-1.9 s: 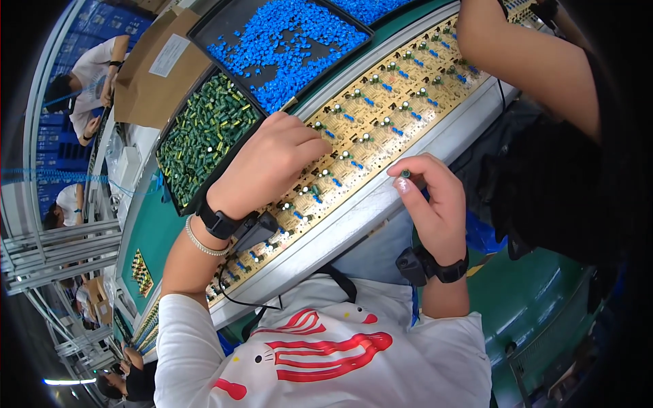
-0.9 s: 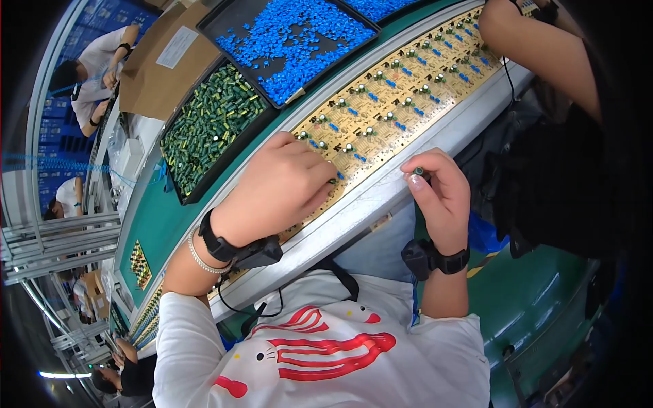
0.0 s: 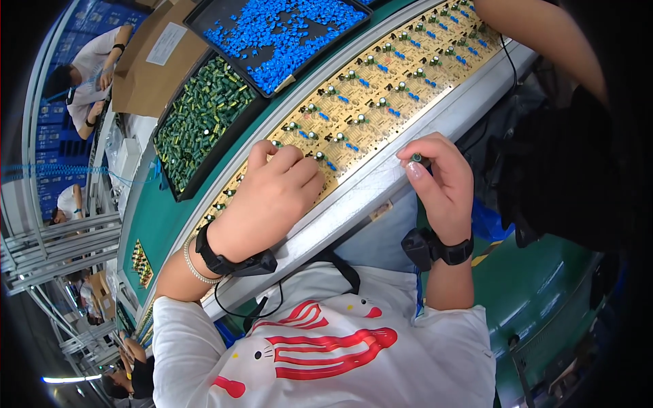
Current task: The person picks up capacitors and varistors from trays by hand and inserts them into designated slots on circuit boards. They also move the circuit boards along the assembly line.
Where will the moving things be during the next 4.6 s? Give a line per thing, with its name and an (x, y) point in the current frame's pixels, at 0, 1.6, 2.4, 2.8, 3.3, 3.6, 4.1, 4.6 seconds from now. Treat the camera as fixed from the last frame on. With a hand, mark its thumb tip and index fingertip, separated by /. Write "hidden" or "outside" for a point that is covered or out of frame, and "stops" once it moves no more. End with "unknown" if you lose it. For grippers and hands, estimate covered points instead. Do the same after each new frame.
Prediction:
green cylindrical capacitor: hidden hidden (248, 178) (271, 168) hidden hidden hidden hidden
left hand: (300, 197)/(315, 180) (191, 145)/(188, 136) (243, 186)/(247, 171) (264, 172)/(275, 162) (311, 138)/(321, 130) (319, 130)/(327, 121) (317, 136)/(325, 127) (280, 72)/(285, 56)
right hand: (408, 168)/(401, 155) (365, 164)/(367, 157) (350, 173)/(356, 168) (250, 89)/(260, 79) (256, 85)/(256, 78) (257, 89)/(258, 84) (238, 60)/(244, 52) (363, 107)/(357, 101)

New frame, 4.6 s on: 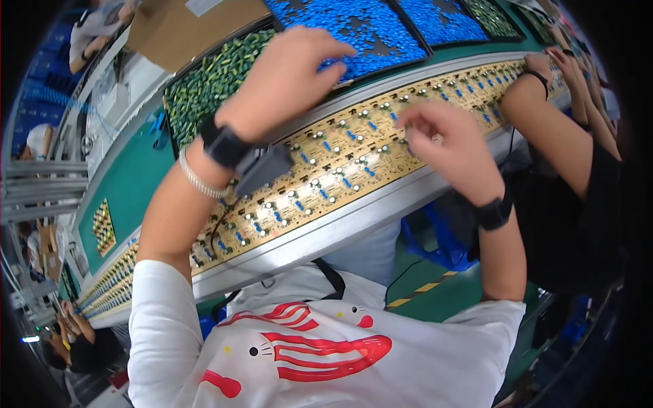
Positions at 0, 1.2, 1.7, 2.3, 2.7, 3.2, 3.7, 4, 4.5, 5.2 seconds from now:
left hand: (340, 73)/(349, 60) (345, 84)/(366, 82) (329, 126)/(339, 122) (366, 153)/(377, 149) (369, 158)/(381, 159) (361, 156)/(376, 154) (360, 163)/(376, 160) (369, 166)/(369, 164) (377, 167)/(373, 166) (310, 110)/(330, 94)
right hand: (408, 134)/(402, 127) (390, 173)/(393, 169) (373, 178)/(386, 178) (346, 68)/(349, 52) (345, 57)/(344, 52) (340, 51)/(339, 46) (352, 36)/(355, 28) (409, 33)/(395, 19) (435, 38)/(424, 21) (430, 120)/(425, 112)

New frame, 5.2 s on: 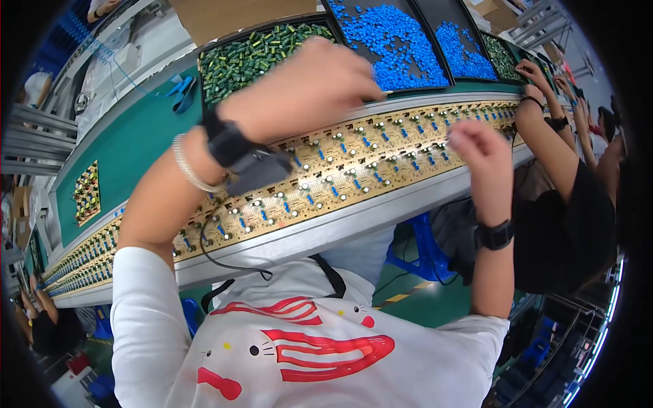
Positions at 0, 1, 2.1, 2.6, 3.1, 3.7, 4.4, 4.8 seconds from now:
green cylindrical capacitor: hidden hidden hidden hidden hidden hidden (406, 220) (423, 205)
left hand: (356, 106)/(377, 97) (265, 80)/(265, 74) (271, 78)/(284, 69) (318, 95)/(326, 90) (331, 115)/(343, 111) (356, 137)/(366, 136) (361, 144)/(379, 143) (363, 153)/(381, 150)
right hand: (451, 137)/(447, 130) (399, 173)/(398, 161) (310, 70)/(311, 69) outside outside outside (404, 220)/(388, 222) (414, 209)/(413, 197)

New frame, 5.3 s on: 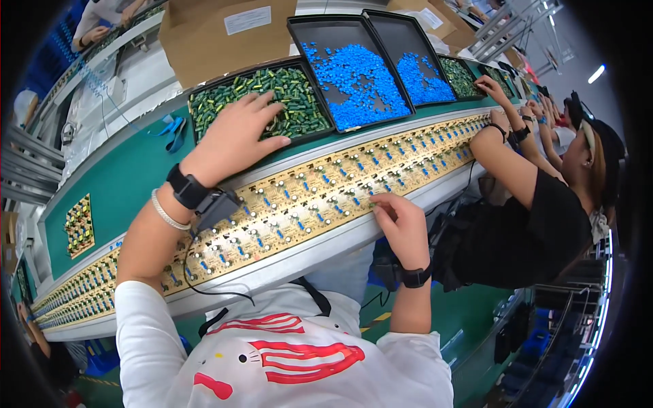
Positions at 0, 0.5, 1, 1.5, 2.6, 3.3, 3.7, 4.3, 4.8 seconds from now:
green cylindrical capacitor: hidden hidden hidden hidden hidden (424, 226) (413, 223) (386, 203) hidden
left hand: (278, 132)/(278, 105) (257, 137)/(262, 134) (259, 138)/(267, 133) (256, 141)/(270, 132) (275, 144)/(282, 138) (347, 173)/(354, 172) (343, 180)/(353, 179) (234, 125)/(235, 115) (238, 123)/(235, 117)
right hand: (377, 210)/(373, 199) (374, 211)/(369, 203) (368, 210)/(369, 205) (367, 212)/(366, 210) (328, 86)/(327, 89) (431, 223)/(412, 226) (410, 223)/(406, 217) (388, 208)/(387, 199) (378, 205)/(379, 199)

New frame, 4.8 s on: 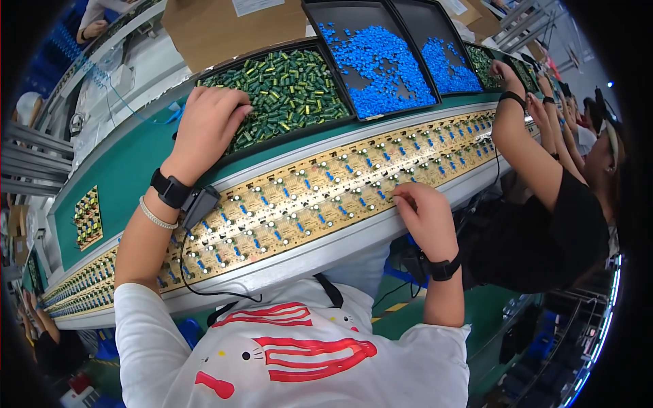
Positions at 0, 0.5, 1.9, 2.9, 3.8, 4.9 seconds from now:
green cylindrical capacitor: hidden hidden (428, 170) (416, 194) (410, 197) hidden
left hand: (246, 109)/(243, 103) (255, 128)/(253, 122) (370, 161)/(374, 154) (379, 166)/(379, 157) (254, 113)/(256, 109) (300, 153)/(292, 151)
right hand: (397, 199)/(398, 192) (387, 200)/(391, 194) (419, 175)/(428, 166) (411, 201)/(417, 191) (411, 201)/(407, 187) (400, 201)/(400, 194)

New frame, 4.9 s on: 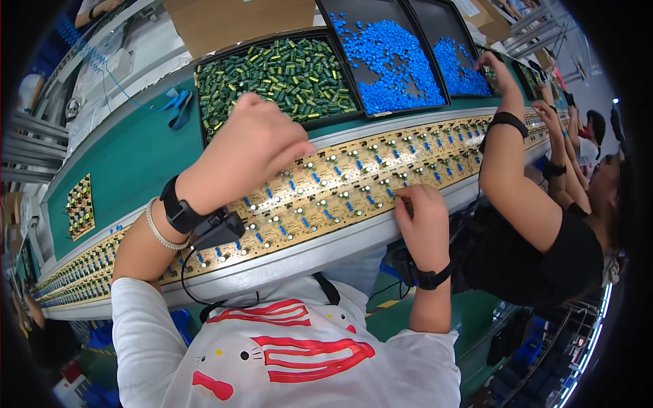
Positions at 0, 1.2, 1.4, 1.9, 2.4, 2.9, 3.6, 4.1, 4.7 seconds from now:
green cylindrical capacitor: hidden (318, 181) (317, 182) (348, 175) (344, 172) hidden hidden hidden hidden
left hand: (302, 148)/(294, 146) (311, 189)/(324, 184) (307, 183)/(320, 176) (339, 177)/(346, 171) (330, 170)/(343, 166) (375, 159)/(384, 158) (380, 162)/(397, 159) (372, 147)/(386, 141) (262, 104)/(263, 93)
right hand: (401, 201)/(402, 195) (339, 103)/(339, 90) (313, 93)/(313, 86) (344, 86)/(346, 86) (343, 83)/(341, 79) (401, 210)/(407, 203) (397, 210)/(403, 205) (381, 201)/(381, 192) (367, 205)/(362, 195)

